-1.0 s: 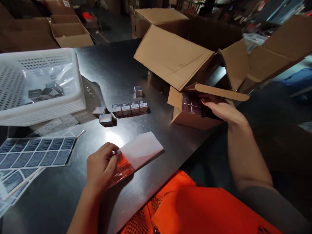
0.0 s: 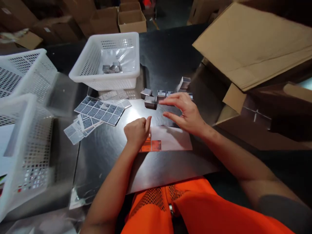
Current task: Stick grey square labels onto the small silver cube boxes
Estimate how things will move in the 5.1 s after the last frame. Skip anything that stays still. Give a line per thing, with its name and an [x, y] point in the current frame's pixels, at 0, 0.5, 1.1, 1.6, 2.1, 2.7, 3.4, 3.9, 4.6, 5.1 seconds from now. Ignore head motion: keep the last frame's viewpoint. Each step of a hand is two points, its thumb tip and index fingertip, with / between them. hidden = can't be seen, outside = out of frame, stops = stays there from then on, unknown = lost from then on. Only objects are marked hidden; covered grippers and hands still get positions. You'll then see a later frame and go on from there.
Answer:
small silver cube box: [151, 102] [169, 111] [165, 125] [168, 126] [169, 127] [161, 122] [147, 115] [169, 127] stops
white label backing sheet: [166, 139] [165, 135] [178, 159] [177, 153] [180, 151] [180, 147] [166, 137] [186, 163] [181, 162] [180, 162]
grey square label: hidden [155, 111] [196, 101] [171, 126] [171, 126] [162, 121] [147, 112] hidden hidden hidden
grey square label: hidden hidden hidden hidden hidden hidden [165, 156] [174, 128] stops
left hand: [148, 118]/[144, 128] [144, 115]/[144, 122] [165, 131]/[160, 117] [163, 130]/[162, 119] [165, 131]/[164, 119] [161, 128]/[155, 116] [153, 119]/[142, 108] [162, 135]/[162, 120] [164, 136]/[164, 120] [162, 138]/[164, 122]
right hand: [162, 113]/[158, 105] [164, 113]/[167, 95] [190, 117]/[199, 106] [175, 124]/[180, 110] [174, 124]/[180, 110] [172, 126]/[183, 111] [177, 152]/[173, 154] [178, 123]/[180, 109] [177, 124]/[182, 110] [175, 126]/[183, 111]

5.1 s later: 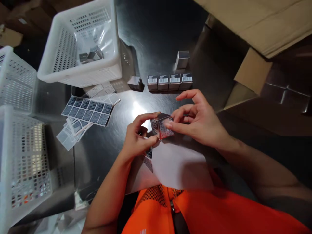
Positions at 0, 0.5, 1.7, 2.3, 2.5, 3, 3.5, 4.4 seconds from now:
small silver cube box: [162, 126] [248, 130] outside hidden hidden hidden hidden hidden
small silver cube box: [153, 83] [153, 83] [153, 83] [153, 83] [153, 83] [153, 83] [149, 85] [164, 121]
white label backing sheet: [178, 166] [184, 176] [182, 174] [176, 150] [168, 149] [146, 139] [164, 158] [178, 170]
grey square label: hidden hidden hidden hidden hidden [139, 149] [152, 45] [171, 123]
left hand: [157, 136]/[157, 117] [162, 140]/[153, 110] [160, 133]/[158, 119] [147, 119]/[147, 112] [135, 120]/[140, 111] [123, 109]/[128, 112] [117, 109]/[133, 109] [156, 128]/[155, 115]
right hand: [168, 125]/[179, 101] [255, 133]/[247, 100] outside [221, 132]/[211, 109] [148, 143]/[140, 125] [146, 151]/[145, 150] [147, 91]/[152, 50] [172, 120]/[173, 109]

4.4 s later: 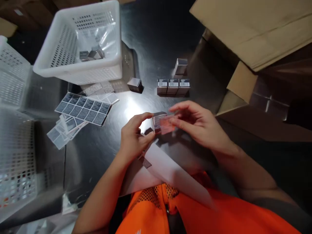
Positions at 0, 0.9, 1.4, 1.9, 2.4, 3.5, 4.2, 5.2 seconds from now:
small silver cube box: [160, 122] [161, 124] [162, 125] [135, 110] [122, 105] [158, 126] stops
white label backing sheet: [173, 170] [171, 172] [172, 173] [164, 148] [162, 134] [180, 183] stops
grey square label: [168, 124] [163, 125] [164, 125] [135, 107] [121, 104] hidden hidden hidden
left hand: [152, 129]/[152, 116] [154, 131]/[154, 117] [158, 131]/[155, 118] [139, 117]/[124, 107] [129, 111]/[112, 106] [156, 137]/[150, 119] [158, 137]/[153, 120] [158, 136]/[153, 120]
right hand: [170, 121]/[170, 111] [166, 123]/[176, 104] [167, 124]/[177, 104] [158, 155]/[159, 133] [141, 138]/[140, 133] [167, 123]/[172, 102] [166, 125]/[174, 105] [166, 123]/[175, 106]

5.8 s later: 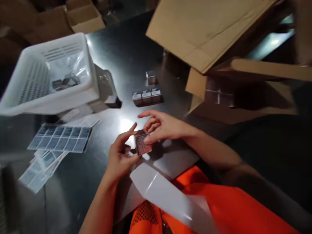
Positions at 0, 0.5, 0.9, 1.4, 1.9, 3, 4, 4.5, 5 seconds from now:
small silver cube box: [142, 142] [256, 94] hidden hidden hidden hidden hidden hidden hidden
small silver cube box: [112, 101] [112, 101] [112, 101] [112, 101] [112, 101] hidden [131, 129] [135, 134] [137, 134]
white label backing sheet: [168, 197] [164, 191] [165, 170] [148, 153] [137, 152] [122, 144] [133, 201] [136, 203] [137, 203]
grey square label: hidden hidden hidden hidden hidden [95, 106] [128, 129] [129, 138] [130, 138]
left hand: [144, 150]/[136, 134] [136, 139]/[134, 135] [118, 130]/[121, 129] [95, 133]/[102, 128] [117, 142]/[115, 140] [101, 140]/[105, 140] [127, 141]/[118, 127] [131, 144]/[125, 129] [133, 143]/[125, 129]
right hand: [146, 144]/[139, 118] [257, 101]/[253, 87] [235, 104]/[237, 85] [123, 149]/[117, 136] [119, 140]/[121, 133] [99, 112]/[89, 85] [130, 126]/[137, 120] [131, 136]/[134, 111] [131, 135]/[136, 112]

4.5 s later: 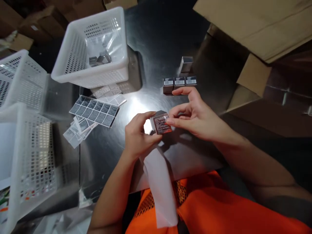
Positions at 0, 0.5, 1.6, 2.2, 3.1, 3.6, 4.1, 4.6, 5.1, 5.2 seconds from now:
small silver cube box: [160, 122] [161, 122] [135, 110] [138, 109] [142, 108] [158, 118] [160, 122] stops
white label backing sheet: [160, 185] [160, 185] [151, 134] [169, 121] [170, 125] [175, 137] [182, 158] [183, 157] [184, 157] [187, 157]
grey square label: [162, 124] [163, 124] [134, 110] [135, 109] [139, 107] [159, 119] [156, 123] [155, 123] [155, 122] hidden
grey square label: hidden hidden hidden hidden hidden [174, 108] [170, 119] stops
left hand: [158, 130]/[155, 114] [160, 130]/[156, 114] [140, 117]/[128, 112] [143, 113]/[132, 113] [147, 113]/[137, 110] [164, 125]/[152, 108] [166, 130]/[152, 113] [167, 129]/[150, 114] [164, 129]/[150, 114] [165, 129]/[150, 115]
right hand: [166, 122]/[172, 96] [166, 121]/[174, 97] [161, 131]/[152, 126] [142, 135]/[141, 134] [141, 155]/[140, 156] [175, 104]/[177, 86] [173, 113]/[177, 93] [171, 116]/[177, 96] stops

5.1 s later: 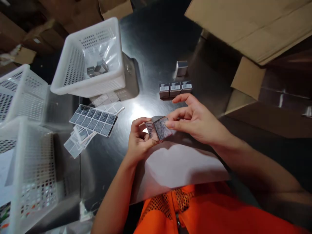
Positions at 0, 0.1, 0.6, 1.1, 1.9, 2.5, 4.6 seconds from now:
small silver cube box: [157, 128] [160, 128] [162, 138] [179, 152] outside hidden hidden
white label backing sheet: [183, 166] [185, 166] [203, 174] [206, 185] [192, 181] [171, 164] hidden
sheet of grey square labels: [93, 120] [93, 120] [93, 120] [93, 120] [93, 120] [93, 120] [142, 125]
left hand: [161, 137]/[147, 123] [162, 138]/[147, 124] [169, 148]/[149, 127] [180, 155]/[171, 131] [177, 147]/[173, 136] [148, 132]/[147, 123] [110, 130]/[105, 122]
right hand: [166, 125]/[173, 104] [166, 126]/[173, 104] [169, 152]/[167, 110] [185, 178]/[164, 140] outside [184, 172]/[181, 138] [161, 120]/[164, 106]

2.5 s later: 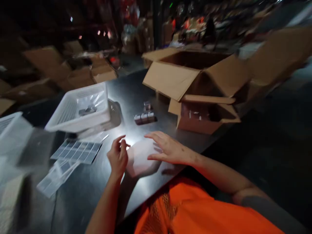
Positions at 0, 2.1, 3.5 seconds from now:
sheet of grey square labels: [77, 151] [124, 142] [124, 146]
left hand: [126, 139]/[126, 136] [100, 144]/[94, 143] [103, 140]/[94, 141]
right hand: [149, 159]/[145, 138] [135, 132]/[137, 125] [140, 132]/[142, 136]

